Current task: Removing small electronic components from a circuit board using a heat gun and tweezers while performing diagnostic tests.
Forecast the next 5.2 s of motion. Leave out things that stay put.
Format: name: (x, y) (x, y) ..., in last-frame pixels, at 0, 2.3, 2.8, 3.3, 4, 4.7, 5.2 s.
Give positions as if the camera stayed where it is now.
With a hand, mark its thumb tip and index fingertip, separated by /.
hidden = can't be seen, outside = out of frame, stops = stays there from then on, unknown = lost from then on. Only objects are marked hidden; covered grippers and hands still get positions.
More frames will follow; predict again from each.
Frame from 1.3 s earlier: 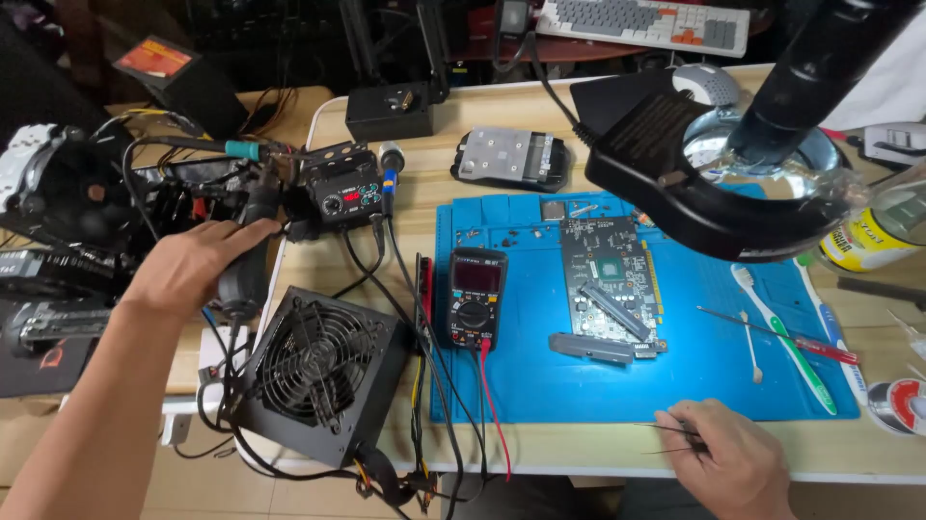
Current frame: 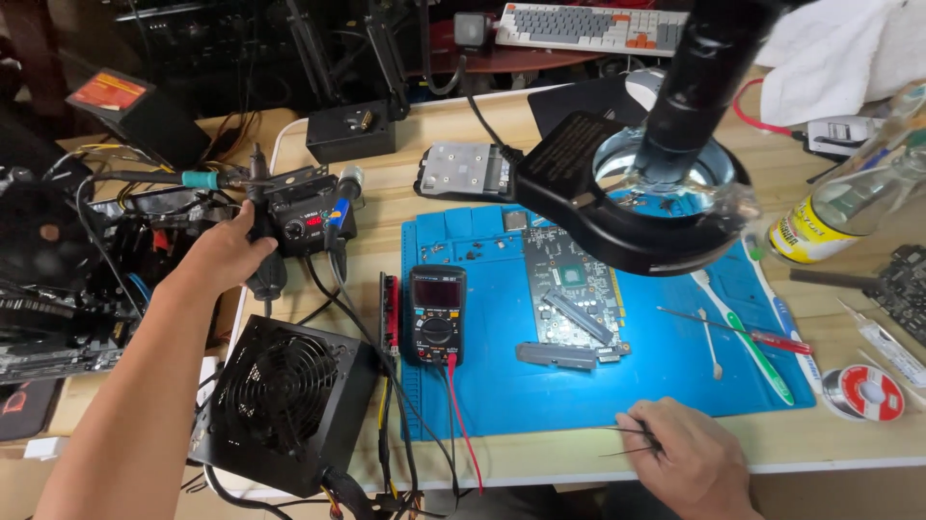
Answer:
black heat gun handle: (263, 243) hidden hidden (284, 238) stops
black tweezers: (635, 441) (696, 359) stops
long black strip with holes: (557, 355) (557, 355) (557, 355) (557, 355) (560, 353) (543, 389) (539, 392)
small black plastic piece: hidden hidden outside (914, 199) (652, 424) (626, 410) (620, 404)
right hand: (623, 420)/(636, 431) outside outside outside (673, 428)/(676, 440) (643, 407)/(633, 418) (618, 414)/(617, 392)

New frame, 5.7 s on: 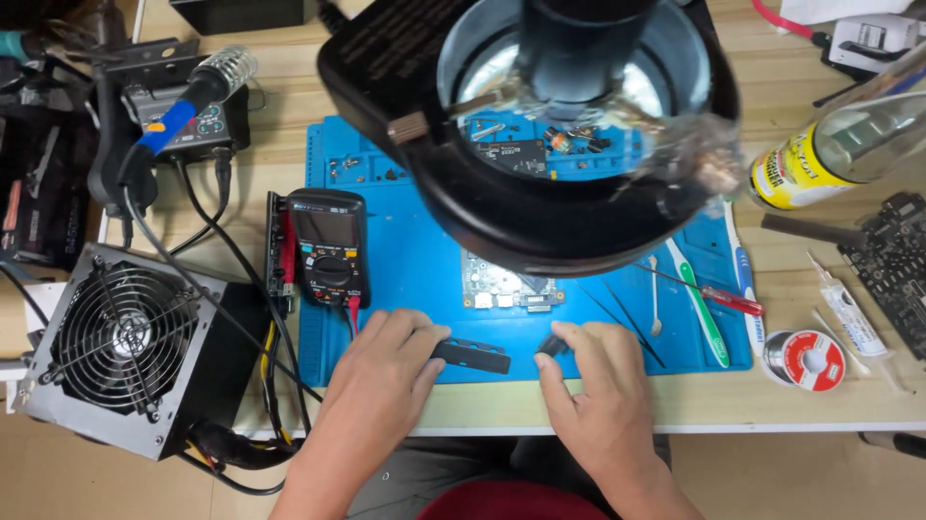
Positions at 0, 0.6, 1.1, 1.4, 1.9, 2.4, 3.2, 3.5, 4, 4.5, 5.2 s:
long black strip with holes: (466, 355) (484, 361) (503, 361) (496, 360) (484, 366) (482, 354) hidden hidden hidden hidden hidden
long black plastic strip: (525, 268) (525, 268) (525, 268) (525, 268) (525, 268) (525, 268) hidden hidden hidden hidden (498, 307)
left hand: (438, 363)/(446, 330) (458, 374)/(463, 332) (486, 336)/(473, 279) (467, 333)/(457, 289) (449, 367)/(451, 350) (441, 350)/(444, 349) (446, 269)/(446, 280) (432, 302)/(444, 284) (444, 278)/(440, 283) (448, 271)/(450, 265) (449, 279)/(445, 268)
right hand: (545, 354)/(558, 326) (515, 370)/(523, 363) (523, 361)/(531, 356) (524, 363)/(534, 355) (522, 366)/(532, 357) (518, 367)/(531, 356) (516, 323)/(528, 301) (517, 315)/(518, 294) (522, 319)/(518, 304) stops

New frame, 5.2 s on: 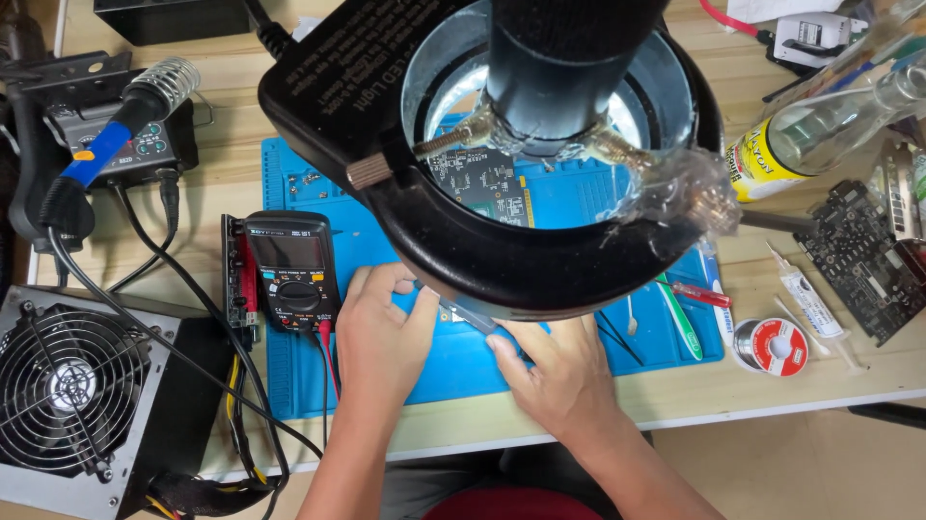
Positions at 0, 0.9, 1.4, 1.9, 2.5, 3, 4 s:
long black strip with holes: hidden (439, 288) (429, 287) (423, 288) (407, 295) (405, 324) (409, 321)
long black plastic strip: (475, 318) (499, 299) (470, 282) (483, 277) (621, 300) (606, 310) (617, 299)
left hand: (423, 292)/(417, 281) (390, 296)/(388, 291) (379, 299)/(381, 293) (369, 304)/(369, 297) (357, 310)/(356, 298) (359, 309)/(358, 301) (366, 306)/(364, 298)
right hand: (499, 335)/(501, 319) (520, 316)/(519, 295) (504, 303)/(519, 288) (521, 295)/(530, 280) (636, 309)/(644, 298) (620, 325)/(620, 322) (618, 326)/(616, 322)

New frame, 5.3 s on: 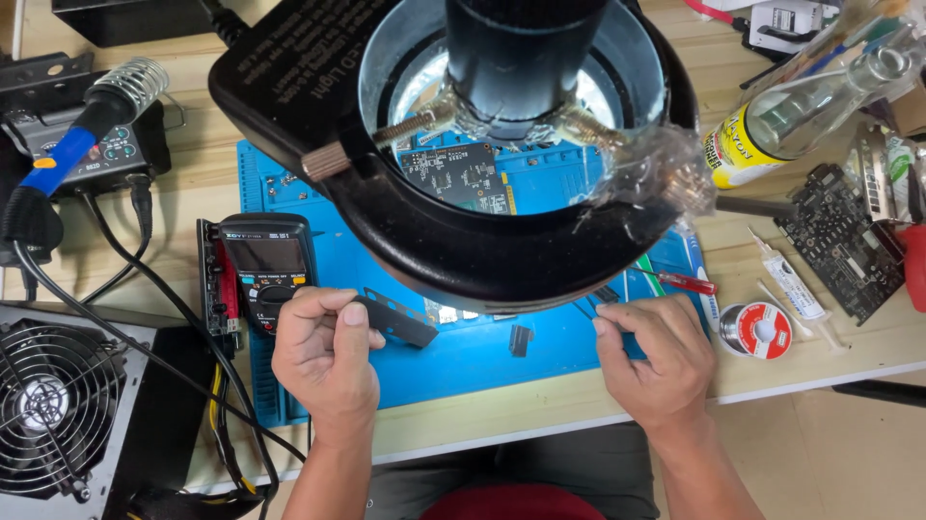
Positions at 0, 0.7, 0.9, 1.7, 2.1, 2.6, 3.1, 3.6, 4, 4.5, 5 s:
long black strip with holes: (394, 319) (393, 319) (395, 319) (394, 319) (404, 326) (420, 331) (483, 332) (567, 331) (595, 291) (623, 270) (623, 270)
small black plastic piece: (521, 341) (521, 341) (521, 341) (521, 341) (518, 337) (560, 311) hidden hidden hidden hidden hidden
left hand: (351, 305)/(348, 297) (351, 307)/(349, 297) (351, 307)/(349, 297) (352, 306)/(350, 296) (360, 303)/(356, 283) (377, 306)/(377, 287) (457, 339)/(437, 332) (440, 342)/(448, 343) (407, 327)/(416, 328) stops
right hand: (604, 314)/(601, 311) (605, 315)/(601, 311) (604, 315)/(601, 311) (605, 317)/(601, 310) (517, 353)/(534, 320) (561, 323)/(569, 298) (554, 365)/(566, 320) (587, 351)/(600, 361) (639, 313)/(643, 308) (647, 325)/(656, 314) (617, 337)/(623, 322)

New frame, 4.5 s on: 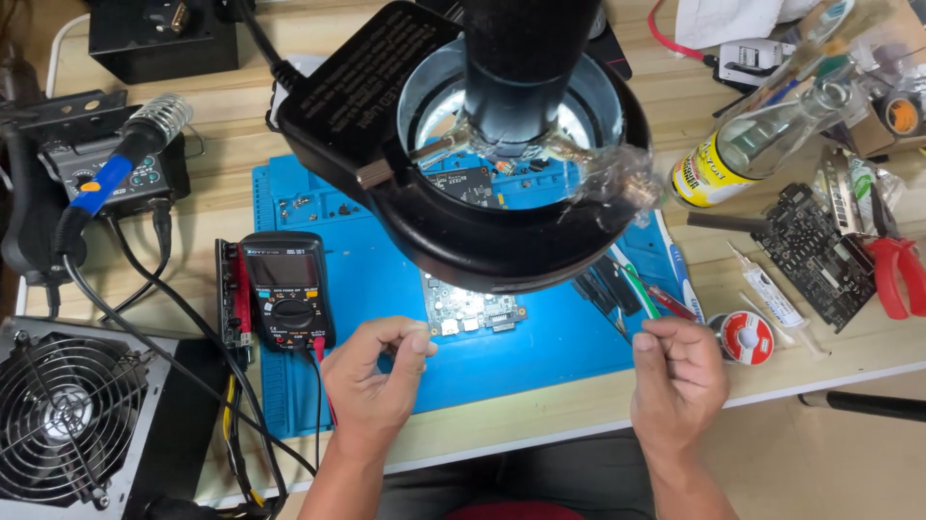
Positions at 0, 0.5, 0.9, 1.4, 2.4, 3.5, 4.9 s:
right hand: (640, 335)/(649, 325) (613, 347)/(617, 333) (550, 362)/(549, 354) (551, 360)/(549, 353) (551, 357)/(549, 352) (551, 360)/(549, 353) (590, 300)/(594, 287)

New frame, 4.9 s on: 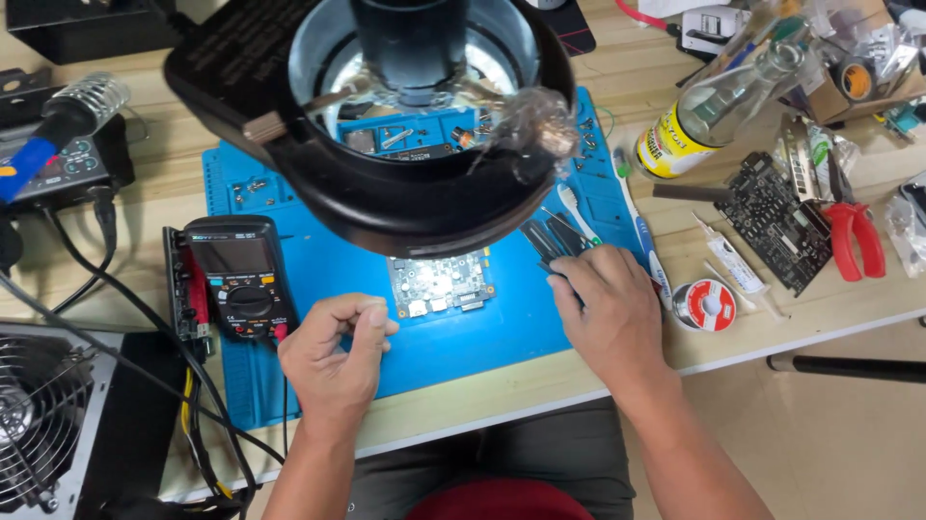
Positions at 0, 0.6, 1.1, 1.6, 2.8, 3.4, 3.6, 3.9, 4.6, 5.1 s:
long black strip with holes: (570, 240) (563, 247) (570, 244) (520, 283) hidden hidden hidden hidden (434, 286) (473, 347)
left hand: (375, 310)/(382, 312) (382, 310)/(385, 317) (383, 309)/(388, 317) (394, 307)/(392, 298) (366, 306)/(381, 320) (355, 310)/(362, 312) (370, 289)/(377, 289) (376, 294)/(382, 288) (394, 303)/(389, 301) (442, 354)/(444, 347)
right hand: (554, 276)/(557, 263) (590, 268)/(592, 274) (611, 267)/(607, 274) (571, 293)/(562, 297) (452, 314)/(453, 313) (456, 311)/(465, 317) (460, 309)/(464, 303) (469, 310)/(477, 322) (457, 312)/(471, 292) (537, 285)/(534, 277)

